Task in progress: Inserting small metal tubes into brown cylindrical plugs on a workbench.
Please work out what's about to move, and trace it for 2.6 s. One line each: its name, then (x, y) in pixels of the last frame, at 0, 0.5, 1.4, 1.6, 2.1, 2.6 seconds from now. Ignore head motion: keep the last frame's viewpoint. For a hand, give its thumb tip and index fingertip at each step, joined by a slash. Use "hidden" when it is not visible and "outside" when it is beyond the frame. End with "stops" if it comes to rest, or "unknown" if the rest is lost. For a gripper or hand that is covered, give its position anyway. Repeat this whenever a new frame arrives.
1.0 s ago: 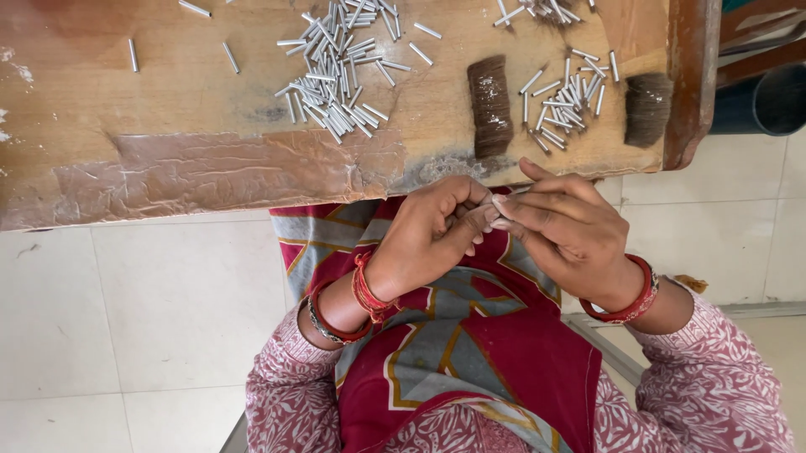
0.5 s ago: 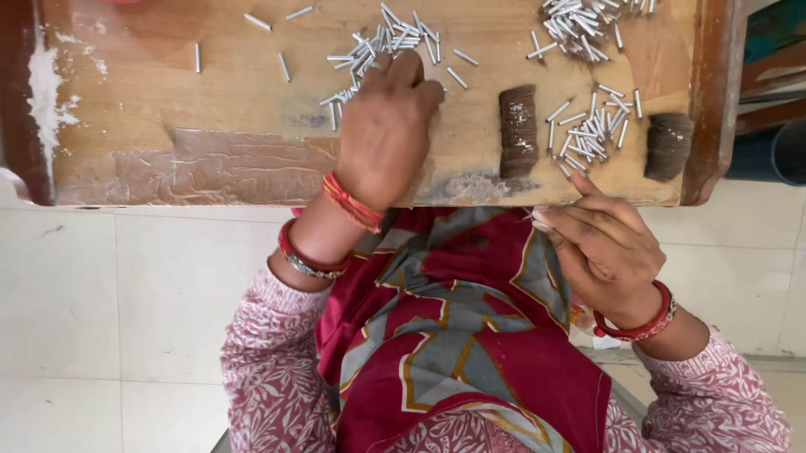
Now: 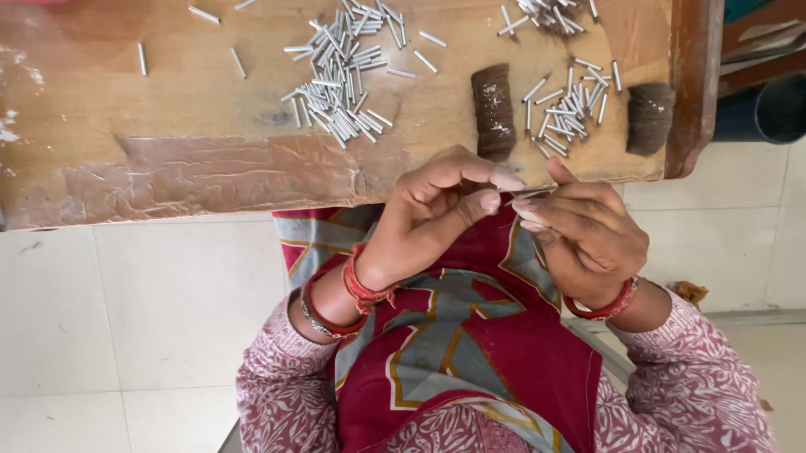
small silver metal tube: (506, 193) (515, 229) (503, 212) (510, 218) (508, 216) (511, 227)
thin tuft of brown bristles: (533, 193) (523, 232) (514, 215) (521, 221) (519, 220) (520, 230)
left hand: (493, 203)/(509, 182) (496, 220)/(498, 213) (486, 209)/(484, 200) (489, 215)/(486, 204) (487, 213)/(484, 205) (492, 221)/(486, 212)
right hand: (532, 213)/(528, 204) (526, 232)/(531, 221) (517, 218)/(512, 199) (516, 220)/(515, 199) (530, 225)/(520, 202) (522, 229)/(515, 211)

